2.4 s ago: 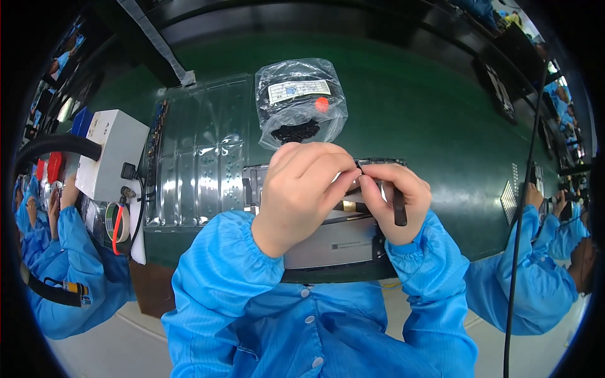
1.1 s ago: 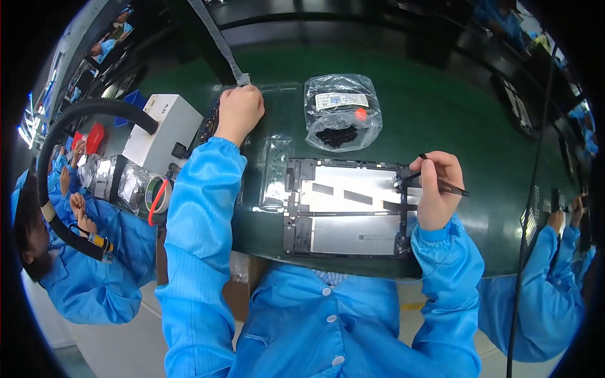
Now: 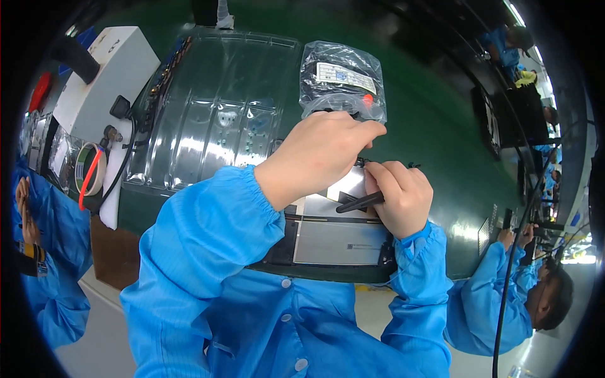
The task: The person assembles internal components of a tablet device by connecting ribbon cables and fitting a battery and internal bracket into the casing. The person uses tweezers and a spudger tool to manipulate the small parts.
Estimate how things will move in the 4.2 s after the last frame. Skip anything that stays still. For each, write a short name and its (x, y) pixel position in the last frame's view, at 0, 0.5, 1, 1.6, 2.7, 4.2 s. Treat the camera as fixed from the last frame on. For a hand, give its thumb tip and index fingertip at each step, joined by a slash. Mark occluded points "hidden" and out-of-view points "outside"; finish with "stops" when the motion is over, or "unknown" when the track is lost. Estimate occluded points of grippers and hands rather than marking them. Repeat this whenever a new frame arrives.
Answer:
tablet with open back: (331, 210) (331, 210) (331, 210) (331, 210) (331, 210) (334, 224)
black tweezers: (364, 201) (372, 205) (444, 172) (454, 199) (429, 185) (366, 195)
narrow circuit board strip: (364, 162) (371, 167) (396, 171) (397, 175) (397, 176) hidden
left hand: (346, 143)/(377, 129) (348, 159)/(378, 144) (340, 173)/(374, 160) (330, 178)/(358, 171) (350, 192)/(351, 191) (350, 295)/(353, 266)
right hand: (372, 179)/(371, 167) (382, 177)/(379, 165) (431, 161)/(424, 153) (423, 188)/(427, 174) (409, 185)/(412, 177) (381, 204)/(360, 180)

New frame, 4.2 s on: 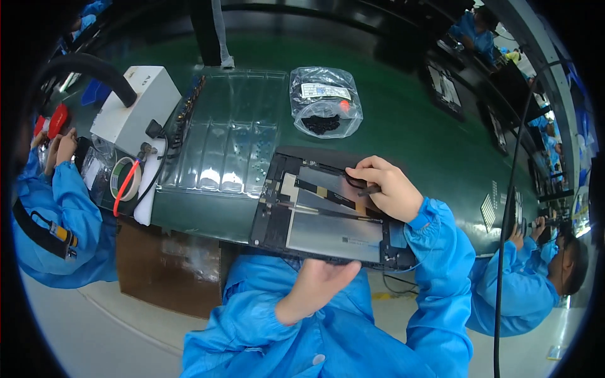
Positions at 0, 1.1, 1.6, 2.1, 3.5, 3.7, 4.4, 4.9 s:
tablet with open back: (333, 208) (382, 225) (323, 165) (341, 199) (312, 34) (298, 35) (296, 26) (296, 26)
black tweezers: (357, 182) hidden (371, 101) (347, 186) (368, 49) (354, 47) (330, 101) (301, 170)
left hand: (356, 266)/(355, 241) (357, 268)/(386, 245) (382, 221)/(375, 198) (355, 264)/(363, 245) (323, 162)/(338, 156) (326, 165)/(339, 159) (328, 166)/(340, 158) (362, 218)/(382, 216)
right hand: (372, 188)/(349, 170) (394, 211)/(384, 175) (373, 117)/(350, 80) (360, 183)/(350, 159) (354, 47)/(353, 53) (341, 46)/(340, 54) (332, 93)/(327, 74) (319, 166)/(313, 148)

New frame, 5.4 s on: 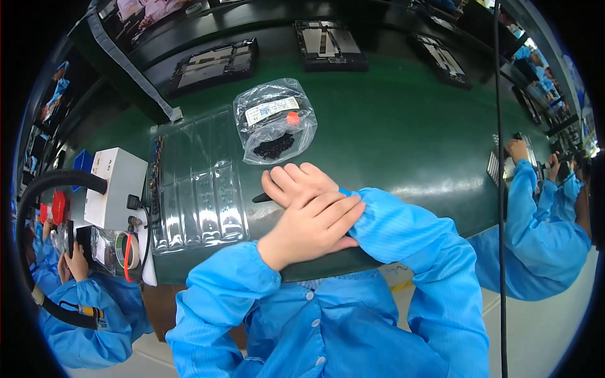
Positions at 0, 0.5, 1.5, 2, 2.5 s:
black tweezers: (265, 197) (262, 194) (244, 196) hidden hidden
left hand: (350, 232)/(365, 211) (408, 255)/(418, 242) (358, 292)/(366, 273) (349, 253)/(363, 226) (336, 204)/(327, 165)
right hand: (282, 192)/(275, 178) (278, 180)/(270, 172) (267, 193)/(260, 178) (265, 209)/(260, 197) (236, 139)/(243, 142)

